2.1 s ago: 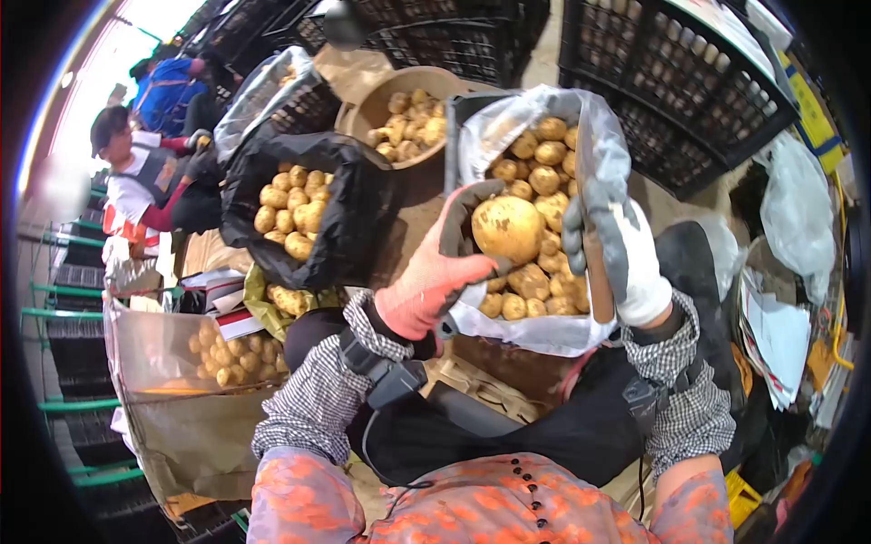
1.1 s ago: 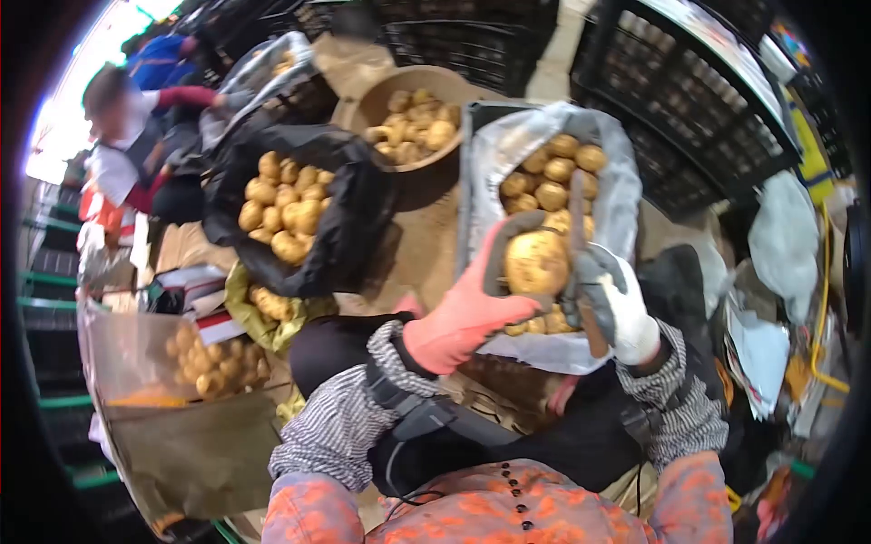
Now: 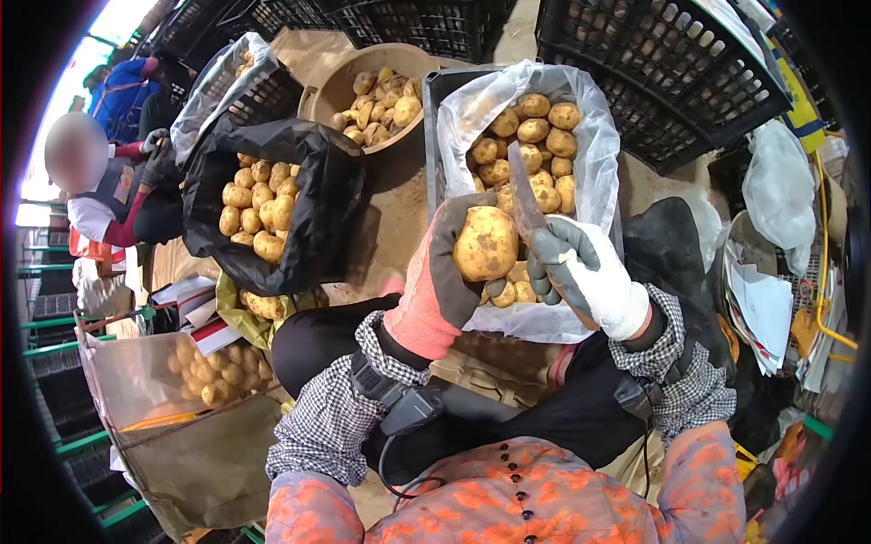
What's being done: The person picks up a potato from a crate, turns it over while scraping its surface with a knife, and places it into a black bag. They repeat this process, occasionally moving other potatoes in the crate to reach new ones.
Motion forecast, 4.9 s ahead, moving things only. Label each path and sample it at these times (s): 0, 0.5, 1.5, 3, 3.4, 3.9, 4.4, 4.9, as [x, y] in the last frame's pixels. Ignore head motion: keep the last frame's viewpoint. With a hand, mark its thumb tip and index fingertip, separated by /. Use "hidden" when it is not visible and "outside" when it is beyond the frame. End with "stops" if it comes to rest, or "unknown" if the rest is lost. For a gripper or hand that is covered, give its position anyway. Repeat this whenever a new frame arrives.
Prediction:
knife with wooden handle: [536, 231] [494, 252] [607, 209] [584, 227] [524, 240] [536, 236] [588, 232] [525, 231]
round yellow potato: [486, 243] [476, 243] [283, 223] hidden hidden hidden hidden hidden
large yellow potato: hidden hidden hidden [510, 240] [500, 229] [492, 237] [520, 244] [491, 237]
left hand: [475, 219]/[490, 206] [487, 243]/[472, 201] [302, 215]/[289, 207] [505, 286]/[496, 190] [513, 266]/[490, 188] [473, 266]/[478, 194] [511, 276]/[502, 198] [509, 277]/[484, 195]
right hand: [544, 235]/[539, 265] [508, 272]/[509, 279] [611, 168]/[587, 201] [586, 229]/[566, 229] [536, 266]/[546, 260] [528, 226]/[515, 243] [594, 192]/[576, 238] [534, 233]/[528, 260]

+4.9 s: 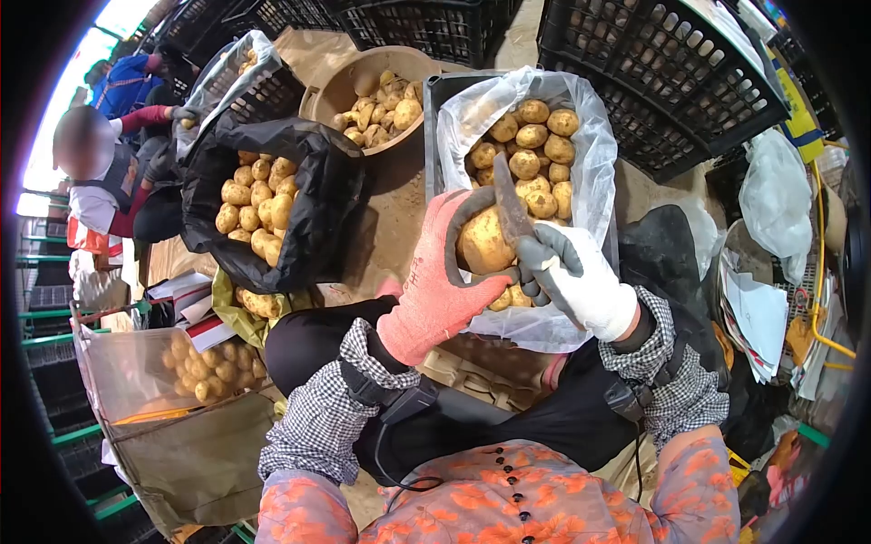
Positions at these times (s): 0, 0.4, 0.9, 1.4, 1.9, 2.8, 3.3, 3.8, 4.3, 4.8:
knife with wooden handle: [521, 234] [526, 229] [544, 233] [500, 250] [533, 230] [503, 249] [511, 248] [524, 248] [530, 250] [541, 241]
large yellow potato: [487, 239] [485, 239] [495, 224] [483, 258] [485, 235] [477, 253] [477, 247] [480, 245] [474, 247] [482, 227]
left hand: [504, 279]/[482, 197] [509, 279]/[484, 195] [502, 271]/[474, 186] [489, 283]/[475, 209] [502, 276]/[475, 189] [498, 285]/[473, 206] [492, 283]/[466, 197] [500, 279]/[467, 197] [476, 234]/[459, 202] [474, 263]/[458, 194]
right hand: [530, 235]/[524, 263] [530, 232]/[521, 259] [539, 224]/[530, 249] [515, 266]/[528, 258] [527, 228]/[524, 253] [512, 270]/[515, 266] [511, 258]/[503, 265] [523, 238]/[506, 256] [537, 224]/[520, 271] [544, 213]/[531, 252]

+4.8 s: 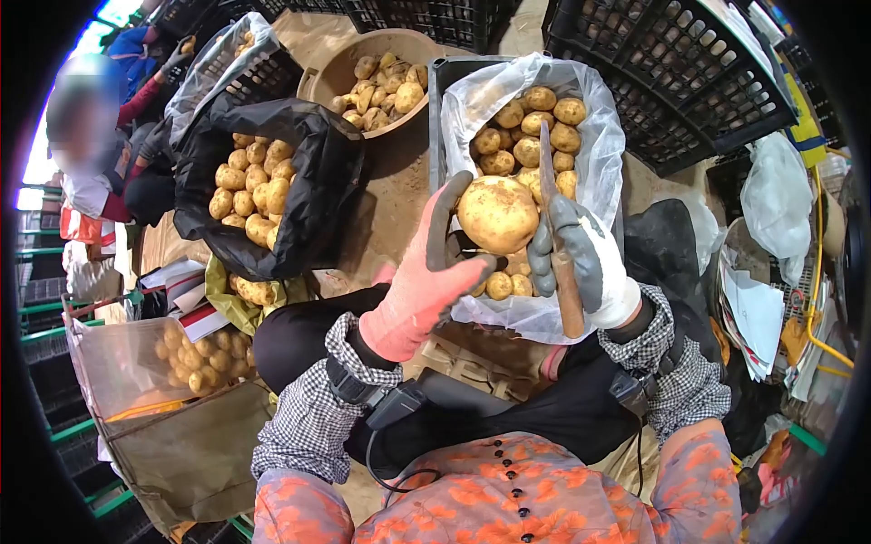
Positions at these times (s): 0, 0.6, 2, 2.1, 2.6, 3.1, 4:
knife with wooden handle: [557, 231] [529, 249] [731, 210] [731, 209] [693, 196] [547, 219] [521, 228]
large yellow potato: [497, 215] [471, 250] hidden hidden hidden hidden hidden
large oblong muddy potato: hidden [509, 195] [509, 195] [509, 195] [527, 194] [513, 222] [499, 232]
left hand: [490, 253]/[471, 179] [458, 239]/[472, 222] [518, 264]/[528, 256] [518, 268]/[532, 253] [527, 198]/[529, 174] [531, 241]/[512, 171] [505, 254]/[497, 170]
right hand: [561, 202]/[546, 242] [537, 221]/[523, 267] [752, 183]/[733, 192] [754, 186]/[733, 196] [711, 161]/[683, 176] [560, 238]/[541, 221] [530, 248]/[532, 241]

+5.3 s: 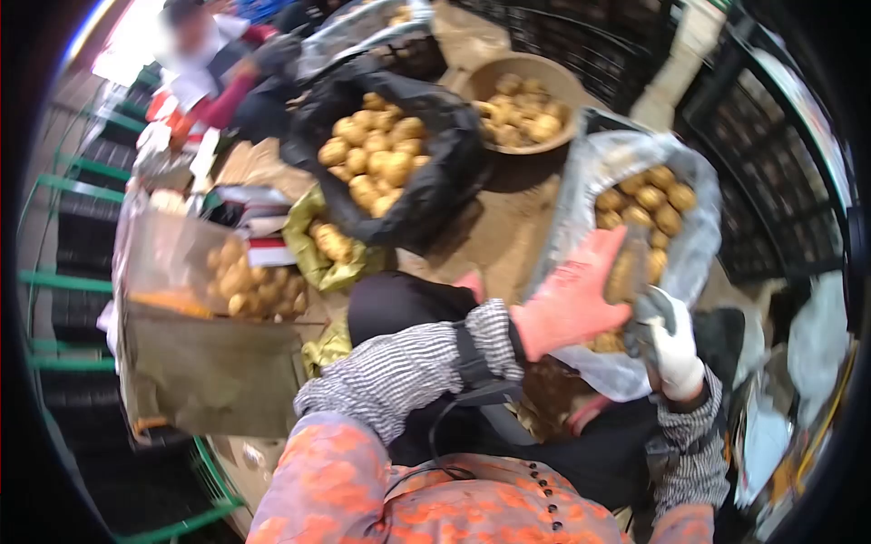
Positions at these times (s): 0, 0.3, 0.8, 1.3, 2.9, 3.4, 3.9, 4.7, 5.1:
knife with wooden handle: [640, 292] [678, 310] [694, 290] [603, 318] hidden [636, 248] [630, 258] [623, 275] [638, 249]
large oblong muddy potato: [623, 272] [578, 268] [590, 259] [388, 131] [607, 255] [603, 214] [615, 218] [622, 220] [617, 198]
left hand: [622, 307]/[617, 225] [649, 270]/[631, 200] [663, 253]/[649, 190] [494, 125]/[465, 79] [626, 247]/[646, 245] [611, 253]/[616, 219] [616, 264]/[618, 225] [615, 267]/[625, 228] [605, 224]/[620, 225]
right hand: [643, 312]/[634, 309] [697, 268]/[676, 257] [711, 267]/[695, 251] [593, 306]/[597, 292] [670, 281]/[669, 266] [636, 254]/[631, 267] [635, 276]/[631, 268] [634, 286]/[628, 271] [641, 248]/[634, 272]

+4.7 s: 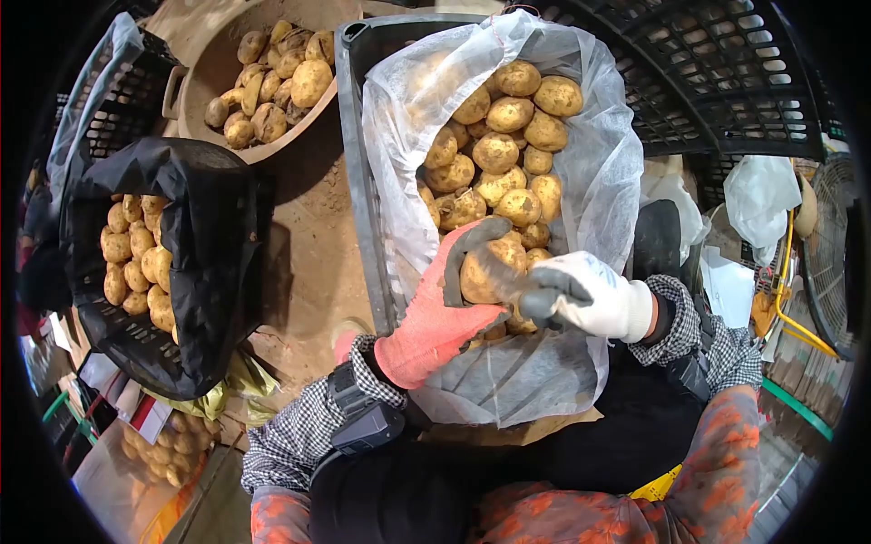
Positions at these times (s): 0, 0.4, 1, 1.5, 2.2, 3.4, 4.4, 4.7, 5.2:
knife with wooden handle: [517, 288] [531, 254] [497, 288] [547, 248] [520, 303] [507, 259] [589, 216] [591, 207] [605, 213]
large oblong muddy potato: [493, 271] [481, 261] [481, 281] [498, 260] [495, 263] [461, 276] [147, 285] hidden hidden
left hand: [504, 314]/[494, 222] [455, 240]/[481, 212] [485, 297]/[487, 240] [467, 250]/[489, 243] [507, 308]/[491, 227] [475, 314]/[462, 222] [134, 318]/[154, 239] [383, 234]/[399, 167] [517, 228]/[525, 191]
right hand: [541, 306]/[521, 272] [538, 263]/[534, 286] [524, 300]/[505, 296] [541, 258]/[536, 273] [550, 323]/[529, 297] [508, 282]/[517, 285] [583, 239]/[583, 201] [580, 230]/[573, 195] [593, 229]/[590, 188]

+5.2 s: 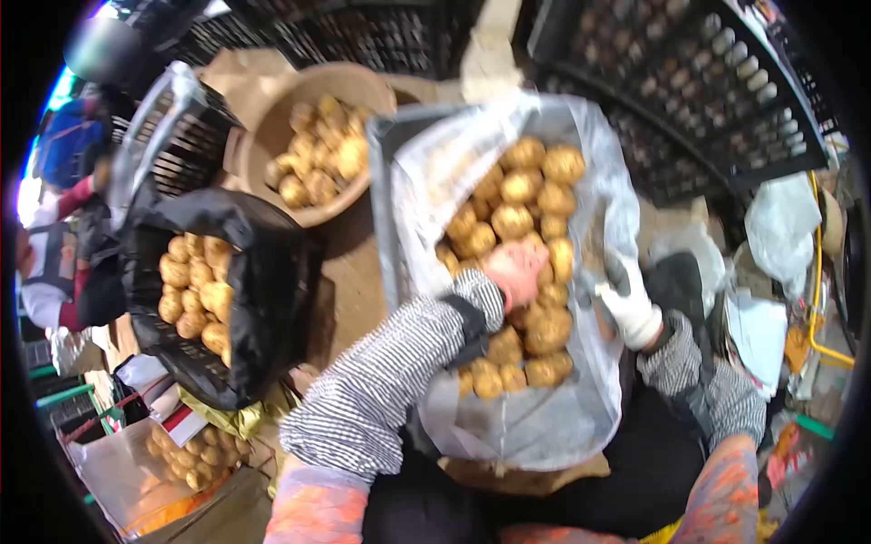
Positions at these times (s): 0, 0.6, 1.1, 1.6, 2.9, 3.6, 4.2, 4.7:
knife with wooden handle: [604, 269] [632, 279] [638, 283] [639, 281] [492, 326] [502, 331] [483, 346] [507, 322]
left hand: [532, 288]/[540, 254] [452, 333]/[432, 277] [454, 304]/[435, 245] [444, 270]/[429, 216] [467, 357]/[456, 297] [458, 367]/[443, 306] [460, 366]/[447, 310] [459, 364]/[446, 315]
right hand: [592, 285]/[590, 247] [619, 292]/[648, 251] [620, 287]/[628, 272] [616, 281]/[623, 277] [495, 340]/[486, 344] [504, 324]/[496, 336] [500, 347]/[494, 357] [514, 322]/[503, 334]

